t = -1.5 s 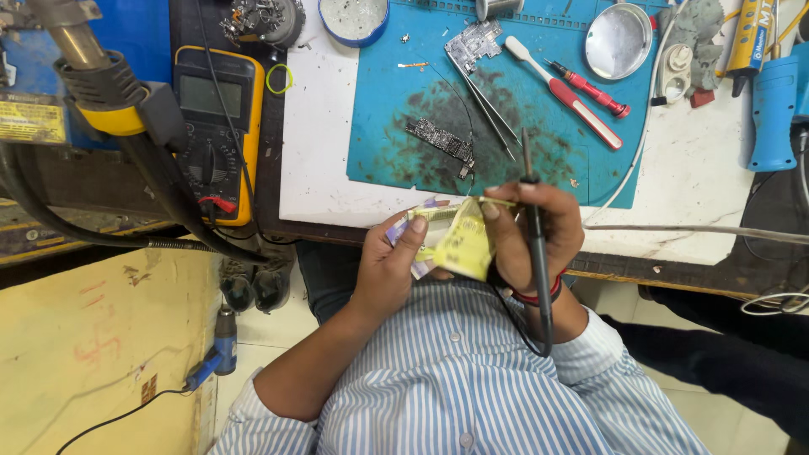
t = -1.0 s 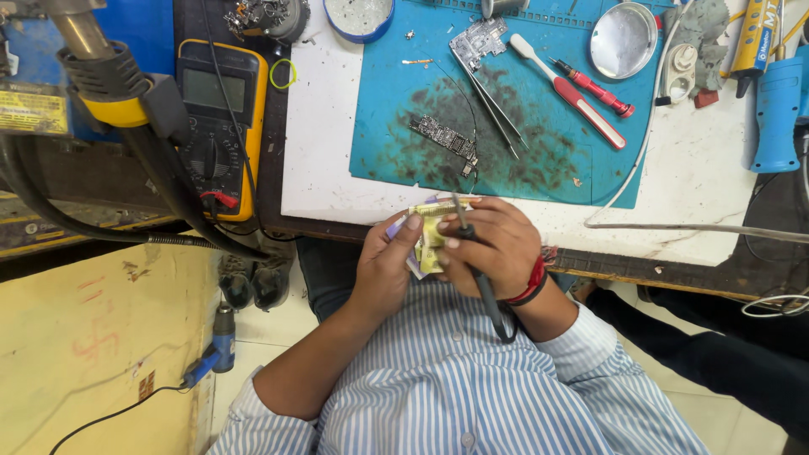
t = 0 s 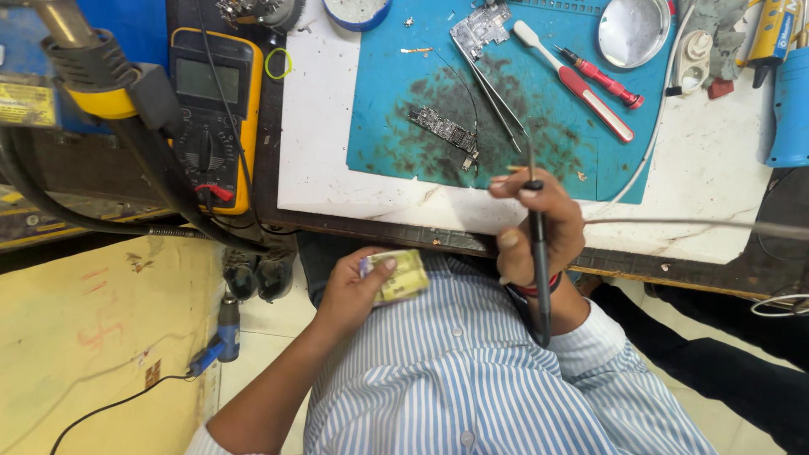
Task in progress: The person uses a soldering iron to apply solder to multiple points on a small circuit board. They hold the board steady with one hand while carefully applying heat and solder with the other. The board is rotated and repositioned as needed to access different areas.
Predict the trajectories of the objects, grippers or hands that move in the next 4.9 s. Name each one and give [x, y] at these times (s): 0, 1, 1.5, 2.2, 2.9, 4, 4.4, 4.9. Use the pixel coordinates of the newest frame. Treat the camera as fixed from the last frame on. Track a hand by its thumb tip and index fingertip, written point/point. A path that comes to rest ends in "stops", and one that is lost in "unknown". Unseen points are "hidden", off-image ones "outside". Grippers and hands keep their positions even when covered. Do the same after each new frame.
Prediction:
black soldering iron: [538, 243] [523, 243] [522, 243] [516, 245] [508, 223] [523, 243] stops
small narrow circuit board: [444, 128] [444, 128] [444, 128] [444, 128] [437, 144] [451, 147] stops
left hand: [392, 261]/[402, 264] [405, 257]/[414, 259] [408, 247]/[407, 239] [448, 266]/[438, 240] [441, 188]/[424, 143] [434, 181]/[421, 163] stops
right hand: [505, 230]/[528, 192] [488, 218]/[506, 195] [488, 216]/[504, 194] [480, 214]/[496, 192] [471, 179]/[483, 147] [476, 204]/[487, 197] [469, 207]/[483, 201] [468, 206]/[481, 200]

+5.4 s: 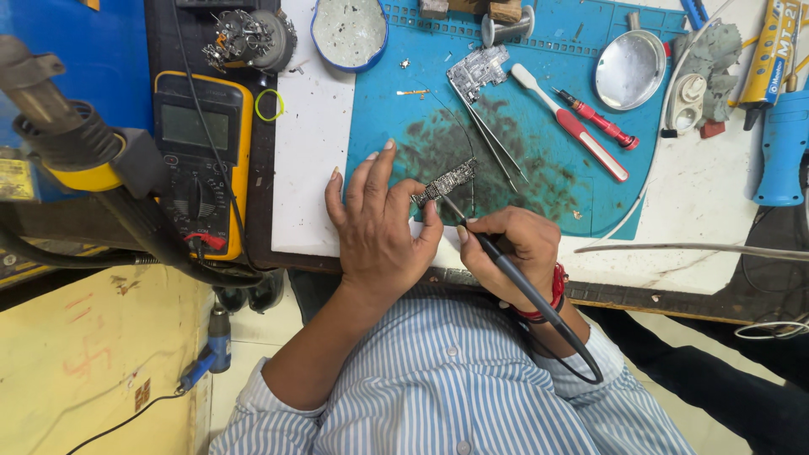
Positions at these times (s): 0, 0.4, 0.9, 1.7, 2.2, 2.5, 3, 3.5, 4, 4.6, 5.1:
black soldering iron: [512, 272] [506, 258] [484, 250] [521, 247] [527, 268] [522, 270] [522, 276] [523, 272] stops
small narrow circuit board: [447, 181] [445, 179] [443, 166] [443, 166] [442, 171] [442, 173] [444, 178] [448, 177] [450, 175] [452, 178] [462, 193]
left hand: [431, 207]/[415, 191] [428, 203]/[411, 186] [437, 197]/[419, 179] [439, 205]/[423, 188] [439, 213]/[421, 195] [433, 220]/[425, 191] [431, 224]/[425, 194] [432, 224]/[430, 195] [431, 223]/[431, 194] [435, 219]/[422, 195] [430, 219]/[429, 195]
right hand: [464, 233]/[475, 227] [460, 220]/[469, 205] [447, 212]/[456, 183] [485, 203]/[498, 183] [477, 225]/[486, 223] [473, 231]/[483, 228] [470, 235]/[480, 230] [473, 235]/[483, 230] [475, 236]/[484, 230] [478, 229]/[489, 228] [472, 232]/[483, 229]

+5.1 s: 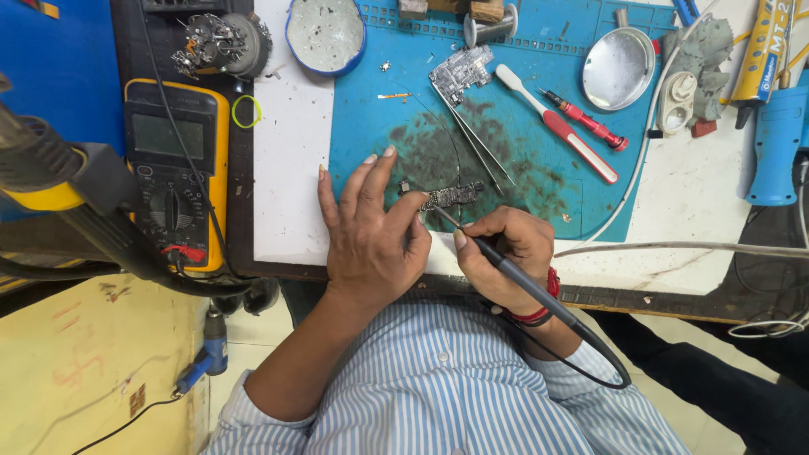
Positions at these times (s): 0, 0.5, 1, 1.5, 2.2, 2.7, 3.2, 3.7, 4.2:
black soldering iron: [512, 270] [510, 271] [511, 270] [511, 269] [509, 266] [511, 263] [526, 273] stops
right hand: [462, 234]/[473, 231] [461, 238]/[471, 233] [463, 236]/[473, 231] [463, 234]/[473, 230] [460, 229]/[470, 223] [464, 227]/[474, 221] [479, 231]/[489, 231] stops

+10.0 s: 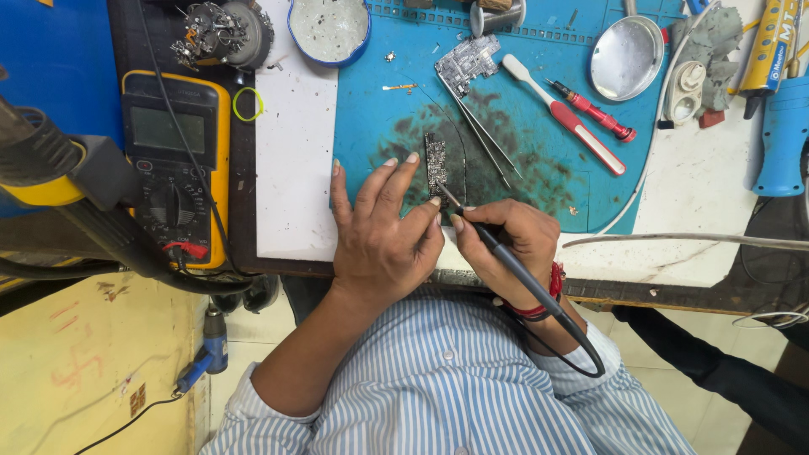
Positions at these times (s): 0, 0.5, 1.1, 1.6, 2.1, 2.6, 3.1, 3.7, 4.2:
small narrow circuit board: [436, 166] [436, 166] [434, 173] [435, 180] stops
left hand: [436, 221]/[434, 206] [436, 220]/[434, 207] [439, 227]/[426, 216] [441, 218]/[422, 177] [434, 212]/[429, 186] stops
right hand: [459, 220]/[472, 212] [459, 218]/[473, 211] [474, 214]/[489, 210] [471, 215]/[483, 213] stops

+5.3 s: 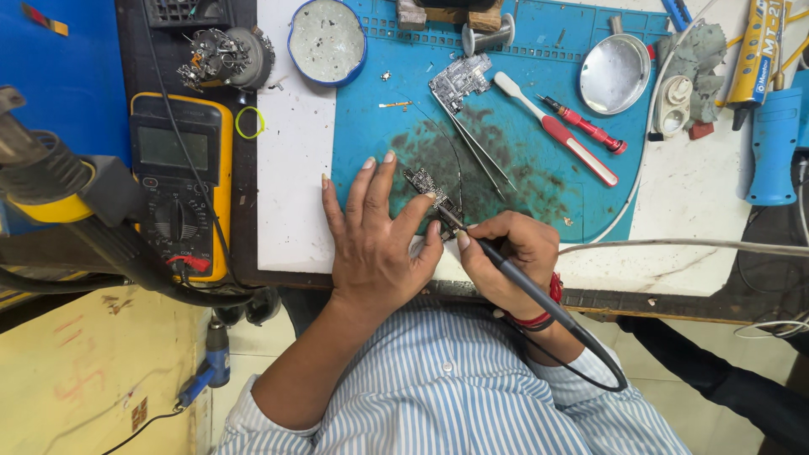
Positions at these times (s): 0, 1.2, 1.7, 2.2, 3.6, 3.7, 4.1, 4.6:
black soldering iron: [513, 273] [513, 271] [513, 270] [512, 271] [525, 272] [526, 270] [529, 263] [543, 270]
left hand: [434, 228]/[425, 198] [436, 227]/[427, 197] [437, 226]/[426, 197] [437, 226]/[426, 197] [387, 217]/[365, 189] [354, 229]/[318, 209] [416, 221]/[405, 218] [416, 216]/[416, 202]
right hand: [465, 233]/[475, 230] [463, 233]/[474, 228] [464, 232]/[474, 228] [462, 233]/[474, 229] [480, 231]/[492, 226] [482, 228]/[496, 225] [484, 213]/[497, 212] [496, 228]/[508, 224]

